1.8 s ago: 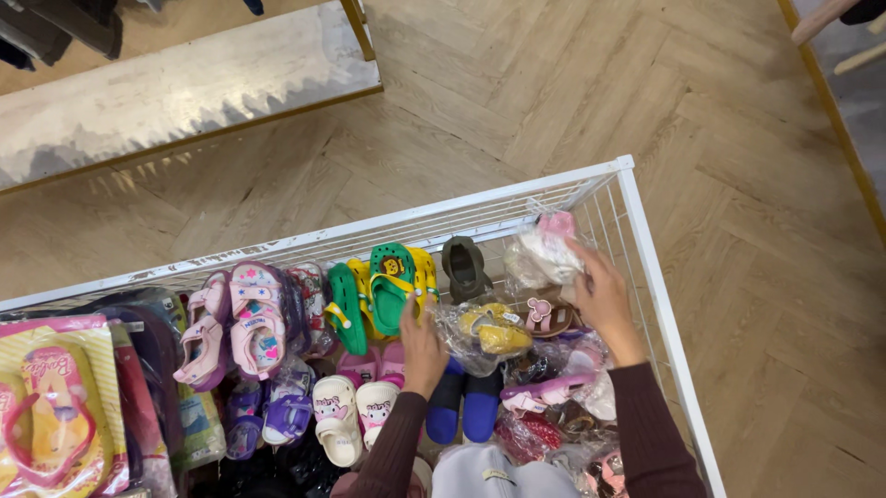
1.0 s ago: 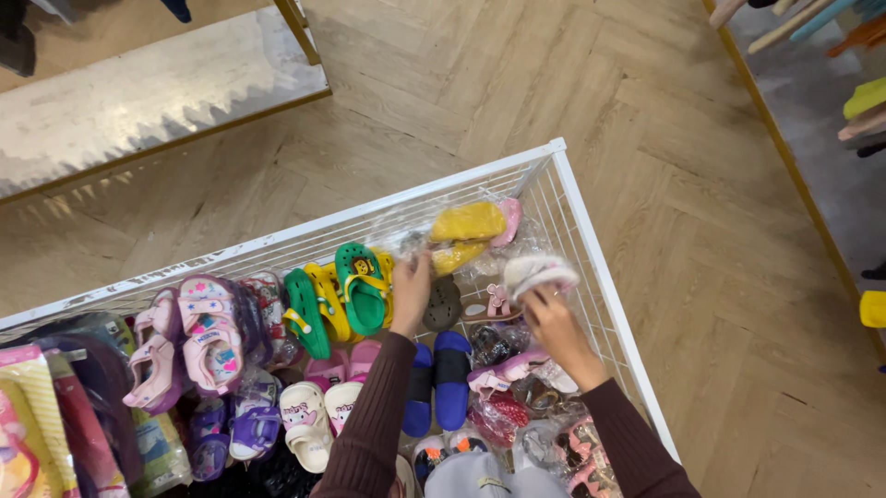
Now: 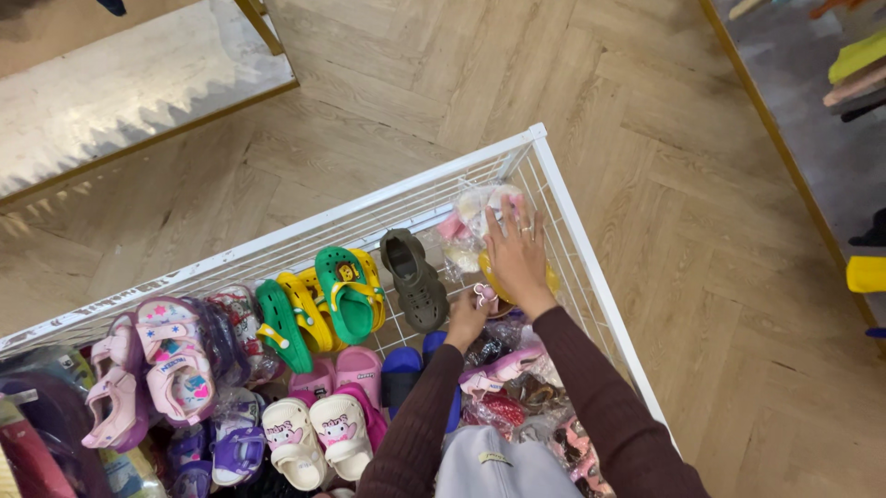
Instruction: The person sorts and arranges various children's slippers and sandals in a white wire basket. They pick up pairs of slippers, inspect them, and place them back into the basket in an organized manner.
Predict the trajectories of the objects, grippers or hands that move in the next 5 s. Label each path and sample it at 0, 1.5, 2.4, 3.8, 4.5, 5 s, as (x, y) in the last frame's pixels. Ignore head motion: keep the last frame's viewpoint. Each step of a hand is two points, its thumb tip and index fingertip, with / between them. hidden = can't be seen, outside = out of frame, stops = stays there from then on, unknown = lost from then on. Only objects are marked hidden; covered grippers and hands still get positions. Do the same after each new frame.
bagged yellow slippers: (509, 277) (509, 277) (509, 277) (509, 277) (504, 282) (496, 296)
brown sandal with pink bow: (489, 302) hidden hidden (504, 375) (481, 382) (445, 376)
purple sandal with pink sole: hidden (504, 322) (440, 370) (420, 389) stops
purple sandal with printed pink straps: (501, 369) (528, 398) (482, 396) stops
bagged small pink shoes: hidden (555, 371) (541, 358) (528, 324) (513, 339) (513, 339)
left hand: (487, 300)/(476, 289) (497, 332)/(482, 307) (457, 382)/(449, 374) (475, 326)/(473, 332) (465, 335)/(462, 344) (398, 323)/(393, 352)
right hand: (486, 243)/(484, 214) (552, 435)/(546, 400) (538, 357)/(561, 329) (539, 354)/(516, 334) (518, 280)/(537, 255) (517, 320)/(524, 311)

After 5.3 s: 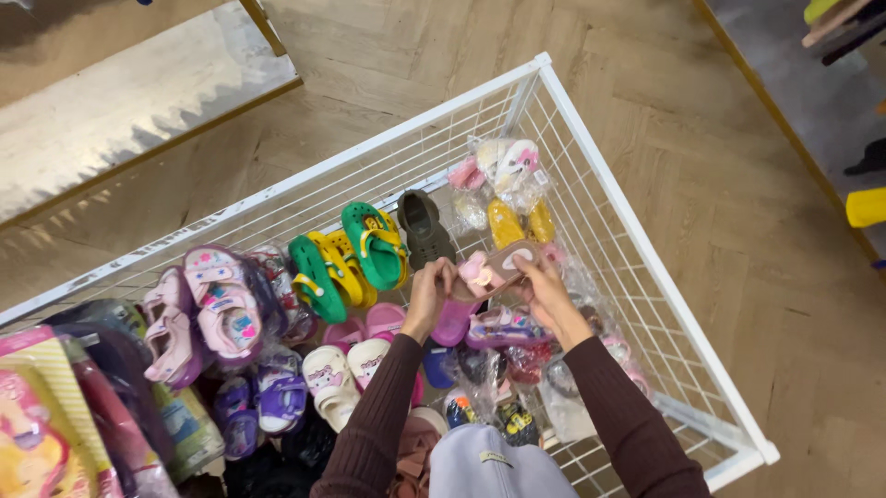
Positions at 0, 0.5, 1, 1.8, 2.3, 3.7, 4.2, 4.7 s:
brown sandal with pink bow: (496, 270) (543, 315) (571, 358) (562, 343) (566, 338) (424, 400) (329, 422) (282, 420)
brown sandal with pink bow: hidden hidden hidden hidden (515, 324) (365, 415) (288, 448) (238, 447)
clear plastic bag: (478, 371) (481, 384) (468, 391) (480, 446) (485, 479) stops
left hand: (439, 258)/(445, 289) (475, 400)/(484, 357) (454, 392)/(458, 365) (501, 390)/(496, 382) (474, 318)/(497, 313) (358, 429)/(350, 410) (264, 454)/(273, 449) (228, 470)/(221, 462)
right hand: (523, 255)/(514, 245) (566, 325)/(572, 314) (578, 365)/(582, 356) (573, 361)/(572, 353) (565, 375)/(577, 372) (436, 417)/(436, 395) (337, 431)/(339, 412) (281, 421)/(287, 403)

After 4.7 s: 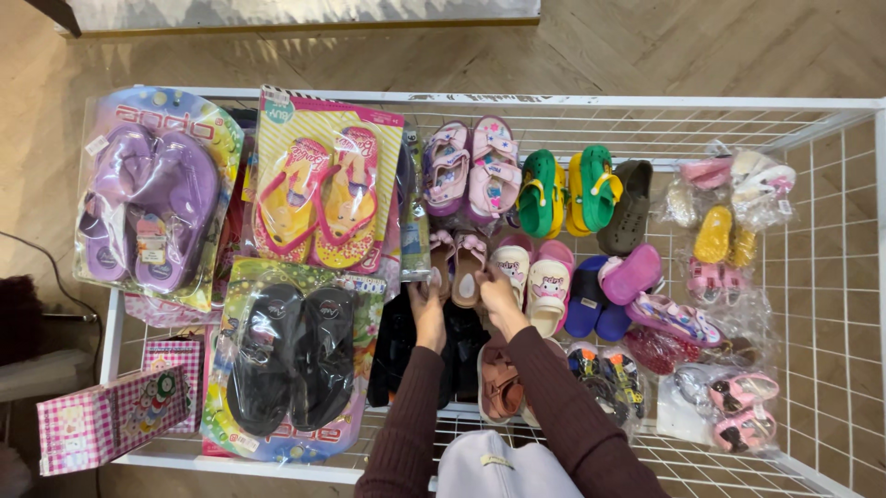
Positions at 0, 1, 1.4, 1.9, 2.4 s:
purple sandal with pink sole: (630, 274) (630, 274) (630, 274) (630, 274) (655, 267)
left hand: (433, 278)/(421, 270) (449, 301)/(447, 302) (549, 303)/(559, 315) (646, 322)/(638, 317) (645, 279)/(629, 269)
right hand: (475, 269)/(479, 258) (503, 288)/(500, 279) (593, 308)/(594, 302) (725, 328)/(743, 328) (680, 310)/(702, 308)

